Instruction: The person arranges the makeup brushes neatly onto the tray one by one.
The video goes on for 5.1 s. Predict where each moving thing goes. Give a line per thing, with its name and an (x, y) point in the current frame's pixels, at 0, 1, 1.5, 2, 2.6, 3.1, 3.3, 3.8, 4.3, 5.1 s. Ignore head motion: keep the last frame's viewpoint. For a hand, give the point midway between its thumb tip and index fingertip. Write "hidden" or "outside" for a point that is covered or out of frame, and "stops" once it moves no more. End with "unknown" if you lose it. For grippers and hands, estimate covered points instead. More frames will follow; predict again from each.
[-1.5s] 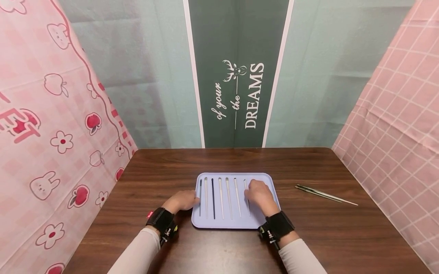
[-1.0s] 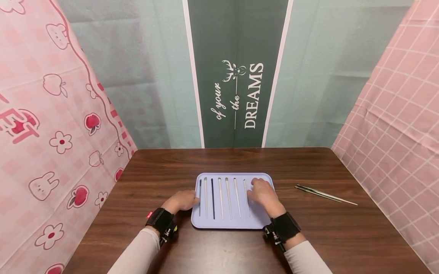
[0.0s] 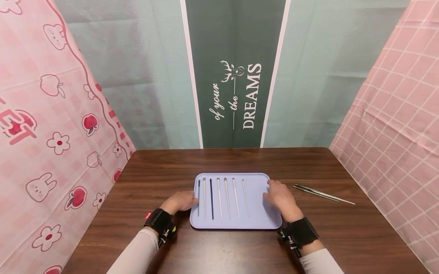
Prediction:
right hand: (273, 191) (297, 195) (307, 197) (315, 199) (318, 200) (319, 201) (320, 198) (321, 197) (320, 201) (313, 196)

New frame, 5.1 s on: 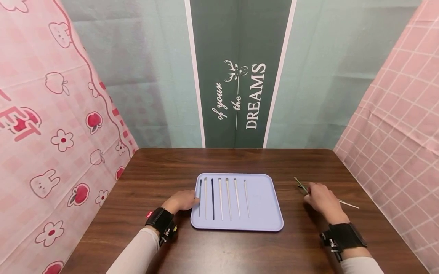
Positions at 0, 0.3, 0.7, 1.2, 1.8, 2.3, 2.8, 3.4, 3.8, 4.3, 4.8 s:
green makeup brush: (309, 196) (304, 193) (295, 194) (282, 196) (270, 196) (265, 197) (261, 198) (257, 199) stops
right hand: (316, 198) (310, 196) (302, 196) (290, 197) (277, 199) (271, 198) (267, 200) stops

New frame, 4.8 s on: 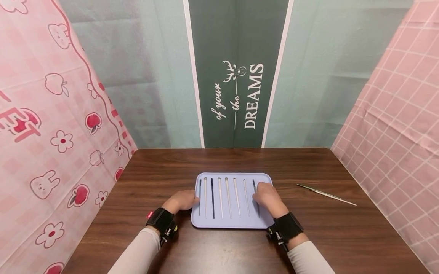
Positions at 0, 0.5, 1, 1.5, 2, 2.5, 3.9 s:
right hand: (264, 198) (270, 190) (287, 193) (303, 198) (316, 200) (327, 200) (336, 200)

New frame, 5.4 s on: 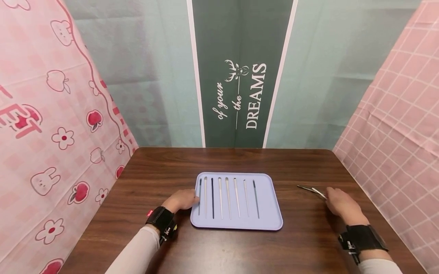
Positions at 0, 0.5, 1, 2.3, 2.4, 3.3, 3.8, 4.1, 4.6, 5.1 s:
white makeup brush: (332, 202) (321, 202) (309, 201) (278, 197) (277, 197) (265, 199) stops
right hand: (337, 201) (327, 200) (315, 199) (284, 197) (282, 197) (272, 198) (271, 198) (271, 198) (276, 194) (291, 192)

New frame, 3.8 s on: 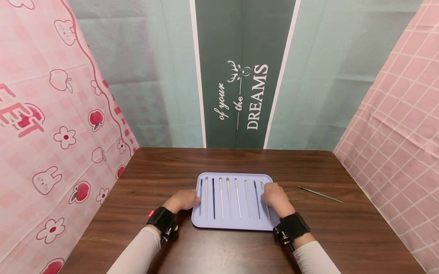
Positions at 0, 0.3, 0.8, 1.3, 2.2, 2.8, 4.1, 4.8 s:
right hand: (272, 198) (272, 199) (277, 194) (292, 193) (314, 194) (323, 195) stops

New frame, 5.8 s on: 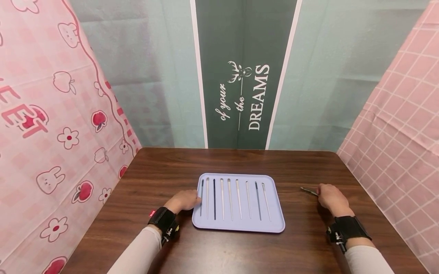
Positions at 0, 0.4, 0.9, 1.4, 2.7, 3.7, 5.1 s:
green makeup brush: (322, 196) (322, 196) (318, 195) (310, 198) (284, 200) (273, 201) hidden
right hand: (330, 198) (330, 197) (326, 197) (317, 197) (288, 197) (279, 198) unknown

